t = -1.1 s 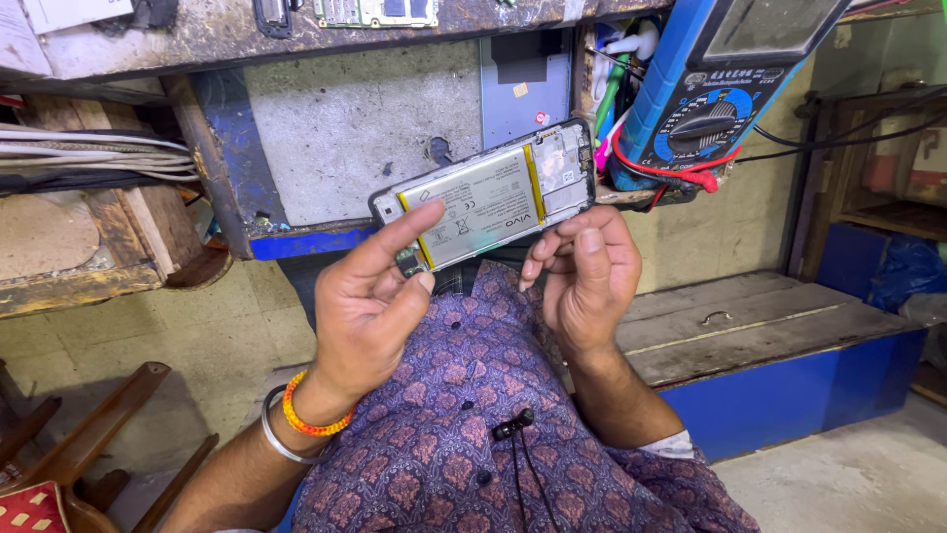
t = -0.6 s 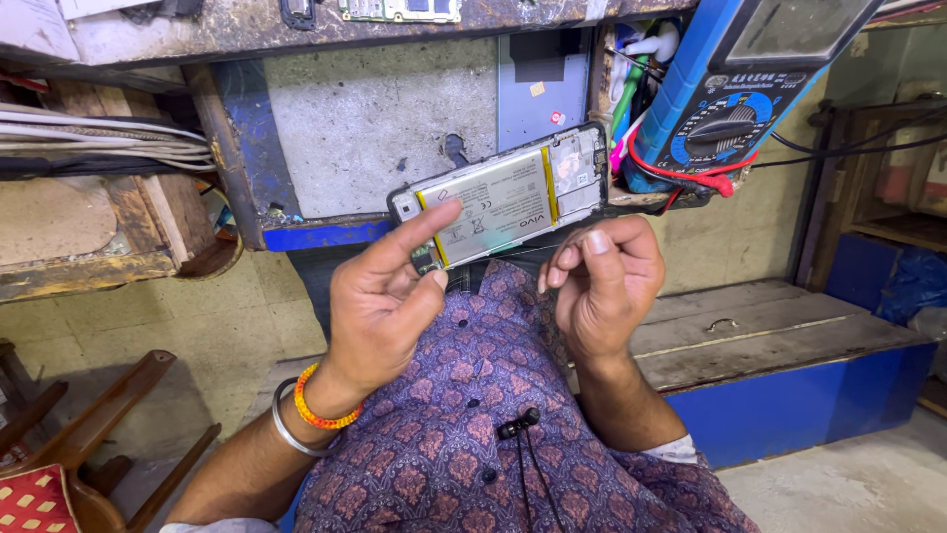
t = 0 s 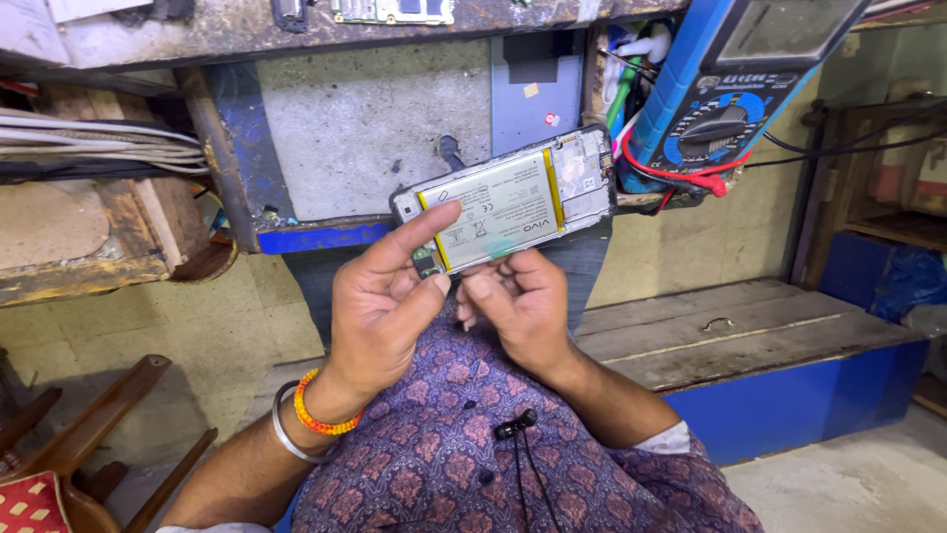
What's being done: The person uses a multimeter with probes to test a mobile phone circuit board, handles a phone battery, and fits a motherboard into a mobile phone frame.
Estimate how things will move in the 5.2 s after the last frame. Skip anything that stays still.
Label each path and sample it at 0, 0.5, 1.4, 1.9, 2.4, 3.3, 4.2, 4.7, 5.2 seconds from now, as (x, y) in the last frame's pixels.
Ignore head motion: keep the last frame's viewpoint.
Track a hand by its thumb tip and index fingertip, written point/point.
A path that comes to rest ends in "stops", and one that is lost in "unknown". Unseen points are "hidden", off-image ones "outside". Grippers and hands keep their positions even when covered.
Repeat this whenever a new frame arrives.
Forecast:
opened phone frame with Vivo battery: (503, 203) (505, 201) (502, 209) (497, 212) (497, 212) (504, 205) (452, 216) (454, 216) (469, 239)
left hand: (443, 282)/(449, 210) (441, 287)/(446, 213) (444, 290)/(448, 220) (440, 292)/(444, 219) (439, 293)/(442, 223) (446, 296)/(444, 229) (456, 273)/(448, 223) (457, 273)/(448, 223) (463, 293)/(464, 244)
right hand: (478, 277)/(473, 266) (494, 264)/(487, 254) (536, 258)/(506, 270) (556, 250)/(507, 260) (572, 247)/(522, 253) (522, 254)/(511, 229) (502, 285)/(498, 244) (497, 283)/(498, 240) (510, 269)/(513, 230)

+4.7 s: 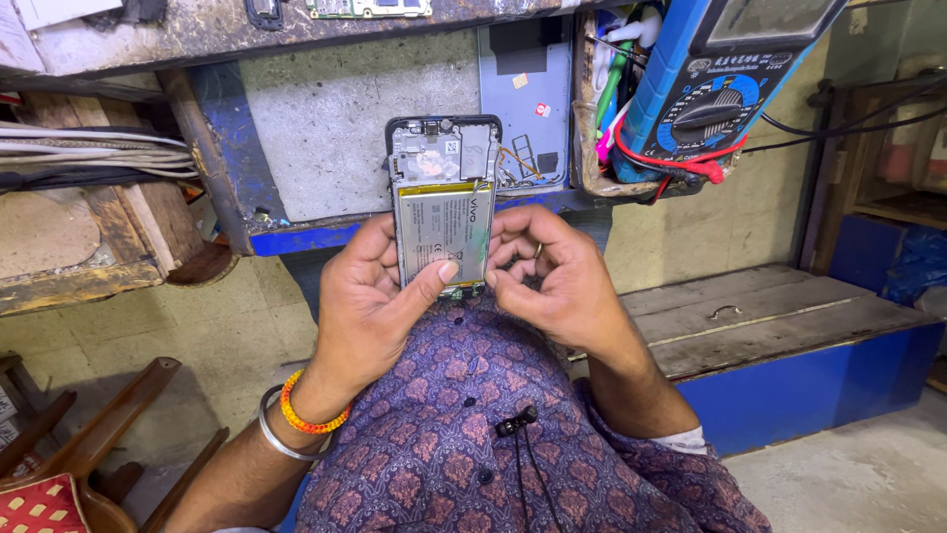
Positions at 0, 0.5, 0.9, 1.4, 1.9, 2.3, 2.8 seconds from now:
opened phone frame with Vivo battery: (442, 210) (459, 234) (461, 245) (464, 251) (465, 254) (463, 248) (454, 247)
left hand: (447, 268)/(436, 217) (455, 289)/(454, 238) (456, 298)/(457, 248) (454, 304)/(457, 256) (455, 307)/(457, 264) (456, 300)/(456, 255) (443, 258)/(443, 209)
right hand: (490, 277)/(489, 233) (503, 262)/(504, 222) (513, 252)/(506, 238) (515, 248)/(508, 251) (519, 245)/(512, 255) (518, 234)/(505, 240) (498, 262)/(492, 252)

